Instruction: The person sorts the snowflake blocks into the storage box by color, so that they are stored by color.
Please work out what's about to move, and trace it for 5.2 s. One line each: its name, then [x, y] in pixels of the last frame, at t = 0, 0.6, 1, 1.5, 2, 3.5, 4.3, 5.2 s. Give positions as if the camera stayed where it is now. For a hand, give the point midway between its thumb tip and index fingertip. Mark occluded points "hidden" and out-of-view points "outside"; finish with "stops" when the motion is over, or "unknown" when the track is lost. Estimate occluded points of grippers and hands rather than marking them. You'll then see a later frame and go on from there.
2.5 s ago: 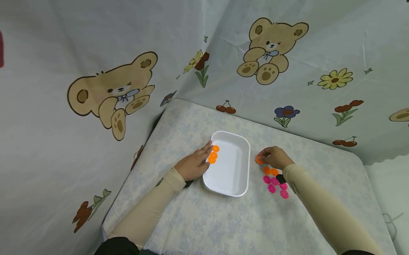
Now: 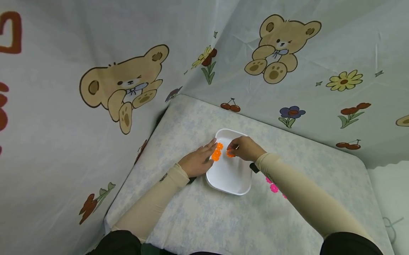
orange snowflake block: [230, 154] [215, 163] stops
orange snowflake block: [270, 170] [270, 170] [270, 170] [270, 170] [270, 170] [262, 164] [257, 157] [227, 160]
right hand: [231, 153] [216, 161] [215, 161] [252, 150] [277, 169] [264, 163] [259, 155] [227, 161]

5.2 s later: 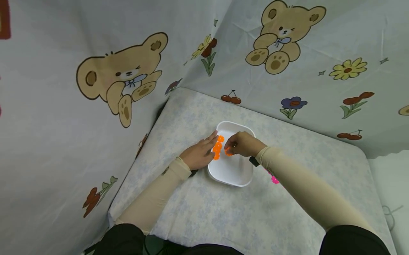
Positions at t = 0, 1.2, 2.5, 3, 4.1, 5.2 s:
orange snowflake block: [229, 152] [214, 162] stops
orange snowflake block: [276, 163] [276, 163] [272, 161] [266, 157] [259, 153] [249, 150]
right hand: [229, 153] [217, 158] [274, 161] [267, 156] [261, 153] [250, 150]

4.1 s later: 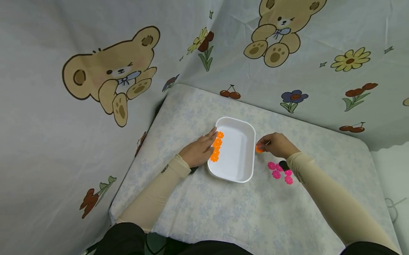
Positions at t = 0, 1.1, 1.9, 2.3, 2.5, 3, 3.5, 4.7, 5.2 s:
orange snowflake block: [259, 149] [249, 146] [224, 154] [214, 162] stops
right hand: [262, 148] [250, 145] [226, 153] [216, 160] [215, 161] [215, 162] [219, 159] [249, 150] [259, 153]

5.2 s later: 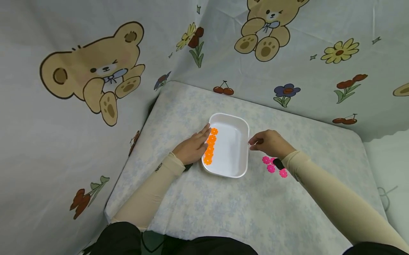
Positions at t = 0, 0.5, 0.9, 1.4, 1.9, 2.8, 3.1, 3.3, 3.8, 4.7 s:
pink snowflake block: [273, 162] [273, 162] [273, 162] [273, 162] [274, 161] [261, 144] [255, 139] [253, 137] [238, 135] [220, 131]
right hand: [253, 147] [268, 154] [268, 160] [273, 160] [276, 162] [262, 143] [257, 138] [254, 137] [238, 134] [222, 130]

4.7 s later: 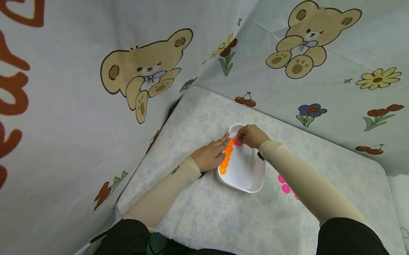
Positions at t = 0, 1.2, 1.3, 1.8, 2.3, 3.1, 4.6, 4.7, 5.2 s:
pink snowflake block: [281, 178] [281, 178] [281, 178] [281, 178] [283, 178] [279, 173] [275, 161] [274, 160] [274, 158]
right hand: [241, 142] [266, 146] [274, 153] [282, 181] [283, 182] [280, 173] [275, 161] [274, 161] [274, 158]

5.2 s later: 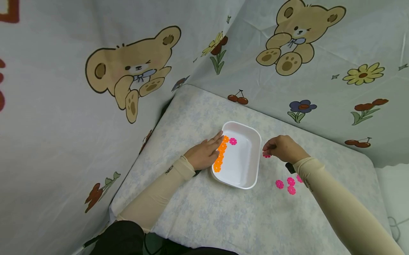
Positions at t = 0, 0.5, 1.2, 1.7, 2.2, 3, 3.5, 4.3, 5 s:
pink snowflake block: [267, 154] [263, 151] [243, 146] [232, 145] [229, 146] stops
right hand: [266, 154] [263, 151] [242, 147] [235, 144] [231, 145] [242, 143] [266, 150] [301, 177] [305, 179]

